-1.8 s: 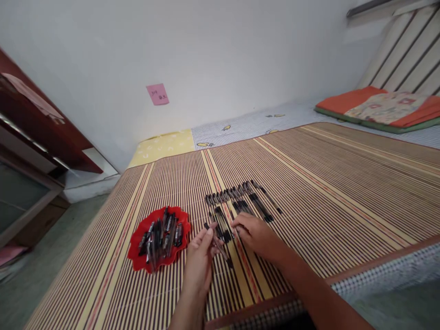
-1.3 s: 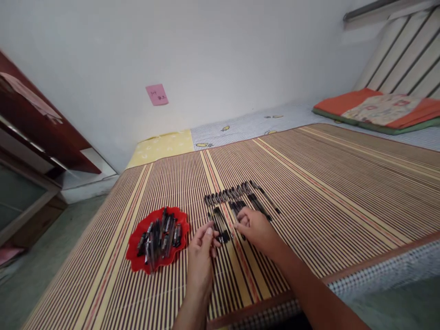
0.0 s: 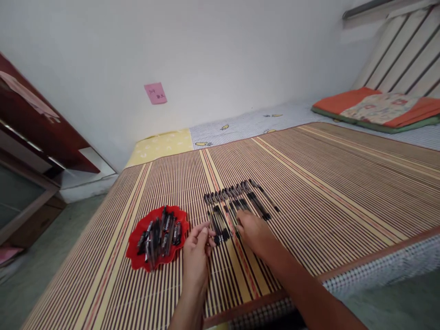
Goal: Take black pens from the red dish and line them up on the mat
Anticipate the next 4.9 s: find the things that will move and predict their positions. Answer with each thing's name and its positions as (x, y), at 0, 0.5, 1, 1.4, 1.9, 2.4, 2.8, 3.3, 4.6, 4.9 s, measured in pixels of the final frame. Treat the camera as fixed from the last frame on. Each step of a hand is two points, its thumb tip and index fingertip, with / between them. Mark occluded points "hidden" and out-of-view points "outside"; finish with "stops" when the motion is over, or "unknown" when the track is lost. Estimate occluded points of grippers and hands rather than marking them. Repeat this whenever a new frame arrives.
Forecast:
black pen with clear barrel: (211, 232) (211, 233) (213, 235) (219, 241) (220, 243) (223, 248) (225, 255) (222, 255) (206, 241) (210, 240)
black pen with clear barrel: (238, 213) (238, 214) (217, 233) (230, 224) (231, 228) (232, 228) (234, 227) (230, 226) (231, 209) (230, 219)
left hand: (208, 226)/(209, 222) (209, 227)/(211, 224) (213, 227)/(213, 225) (228, 235)/(226, 237) (230, 237)/(226, 239) (230, 238)/(230, 248) (232, 240)/(237, 249) (227, 237)/(236, 247) (221, 231)/(219, 236) (225, 234)/(224, 240)
right hand: (241, 225)/(239, 225) (244, 223)/(240, 218) (218, 242)/(219, 235) (230, 212)/(232, 219) (232, 213)/(238, 223) (230, 217)/(234, 224) (235, 209)/(237, 217) (231, 215)/(234, 221) (239, 203)/(243, 211) (236, 206)/(237, 212)

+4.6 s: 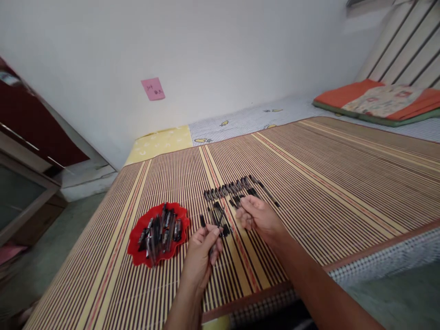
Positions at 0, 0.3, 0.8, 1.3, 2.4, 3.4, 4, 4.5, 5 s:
black pen with clear barrel: (206, 237) (210, 236) (214, 239) (212, 238) (215, 238) (226, 238) hidden hidden hidden
black pen with clear barrel: (231, 205) (230, 215) (235, 217) (233, 217) (239, 234) (239, 207) (254, 195) (248, 199) (249, 200)
left hand: (221, 227)/(219, 232) (225, 229)/(224, 235) (229, 232)/(228, 237) (228, 231)/(226, 238) (233, 236)/(229, 242) (230, 231)/(231, 233) (245, 227)/(250, 216) (253, 237)/(249, 214) (248, 233)/(246, 219)
right hand: (239, 199)/(243, 206) (236, 202)/(237, 208) (237, 200)/(244, 210) (234, 208)/(234, 211) (245, 233)/(240, 236) (242, 210)/(240, 211) (267, 190)/(267, 191) (260, 193)/(260, 194) (259, 195)/(259, 195)

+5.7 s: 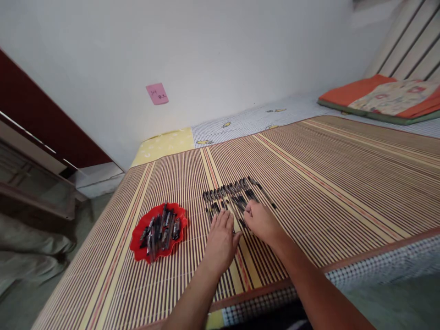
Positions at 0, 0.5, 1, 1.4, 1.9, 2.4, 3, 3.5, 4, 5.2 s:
black pen with clear barrel: hidden hidden hidden hidden hidden (208, 226) (213, 237) (213, 251) (214, 245) (217, 256)
black pen with clear barrel: hidden hidden (241, 207) (241, 207) (241, 210) (215, 227) (221, 224) (222, 225) (222, 223) (233, 216)
left hand: (239, 231)/(235, 214) (236, 229)/(237, 214) (225, 233)/(227, 220) (214, 230)/(217, 220) (202, 223)/(208, 218) (206, 220)/(208, 223) (223, 230)/(218, 235) (218, 226)/(220, 238) (222, 228)/(219, 238) (227, 234)/(231, 247)
right hand: (247, 212)/(246, 213) (240, 222)/(241, 225) (249, 215)/(251, 223) (248, 214)/(247, 217) (244, 215)/(245, 214) (219, 230)/(223, 234) (219, 216)/(225, 222) (219, 217)/(222, 223) (220, 215)/(227, 224) (237, 201)/(243, 207)

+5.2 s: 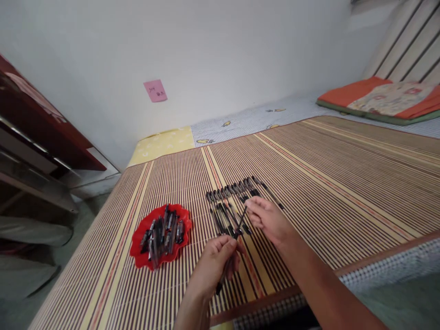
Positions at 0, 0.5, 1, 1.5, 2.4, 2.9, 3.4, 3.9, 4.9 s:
black pen with clear barrel: (228, 261) (208, 247) (192, 248) (196, 248) (197, 248) (199, 249) (205, 249) (207, 248) (215, 246)
black pen with clear barrel: (243, 217) (217, 224) (191, 224) (201, 225) (203, 226) (203, 226) (212, 223) (261, 207) (252, 222)
left hand: (237, 237)/(241, 251) (221, 227)/(217, 222) (195, 221)/(193, 226) (201, 221)/(200, 228) (202, 223)/(201, 228) (203, 222)/(204, 228) (211, 225)/(209, 222) (201, 228)/(205, 230) (209, 227)/(212, 222)
right hand: (246, 201)/(252, 208) (228, 212)/(235, 222) (223, 222)/(220, 219) (226, 216)/(229, 224) (224, 222)/(219, 221) (222, 226)/(220, 225) (223, 220)/(220, 217) (259, 194)/(260, 190) (255, 227)/(248, 231)

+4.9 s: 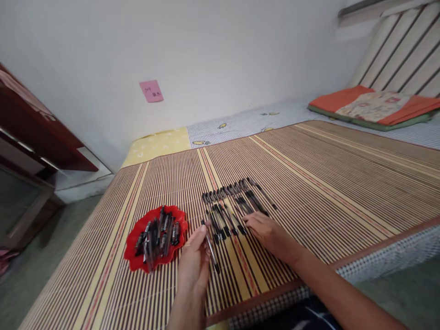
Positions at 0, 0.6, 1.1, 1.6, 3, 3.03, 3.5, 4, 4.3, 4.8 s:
black pen with clear barrel: (211, 247) (220, 241) (216, 232) (211, 234) (210, 234) (211, 234) (214, 245) (218, 239) (221, 242) (221, 249)
black pen with clear barrel: (247, 223) (246, 218) (243, 213) (239, 213) (240, 219) stops
black pen with clear barrel: hidden hidden (244, 205) hidden (244, 208) (240, 212) (217, 228) (229, 227) (230, 226) (229, 230)
left hand: (206, 228)/(208, 223) (213, 226)/(208, 227) (216, 226)/(216, 224) (209, 225)/(211, 224) (208, 225)/(211, 224) (209, 224)/(212, 223) (218, 229)/(216, 230) (228, 235)/(227, 236) (227, 232)/(227, 246) (226, 232)/(226, 248)
right hand: (251, 227)/(244, 231) (252, 225)/(242, 221) (251, 221)/(249, 223) (241, 207)/(235, 211) (244, 212)/(248, 218) (242, 213)/(247, 219) (218, 238)/(221, 244) (230, 218)/(231, 226) (231, 218)/(228, 225) (231, 223)/(232, 228)

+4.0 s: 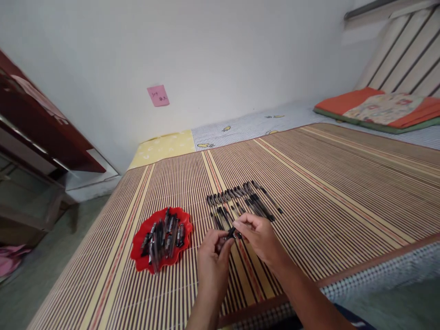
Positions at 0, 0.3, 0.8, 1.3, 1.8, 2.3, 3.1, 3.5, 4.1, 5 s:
black pen with clear barrel: (223, 242) (226, 245) (226, 252) (226, 246) (228, 250) (216, 239) (195, 251) (199, 252) (199, 247) (211, 243)
black pen with clear barrel: (234, 230) (235, 229) (235, 233) (237, 233) (237, 232) (257, 208) (210, 227) (206, 231) (214, 233) (254, 216)
left hand: (233, 238)/(232, 239) (232, 235)/(233, 250) (231, 235)/(231, 251) (235, 238)/(233, 251) (232, 235)/(235, 252) (234, 237)/(226, 233) (201, 225)/(207, 232) (209, 226)/(211, 232) (213, 228)/(212, 235) (214, 228)/(215, 225)
right hand: (235, 221)/(236, 229) (236, 221)/(233, 228) (236, 226)/(237, 231) (236, 228)/(237, 232) (239, 223)/(241, 230) (264, 204)/(269, 214) (233, 225)/(229, 225) (229, 230)/(226, 223) (229, 234)/(228, 247) (259, 220)/(256, 217)

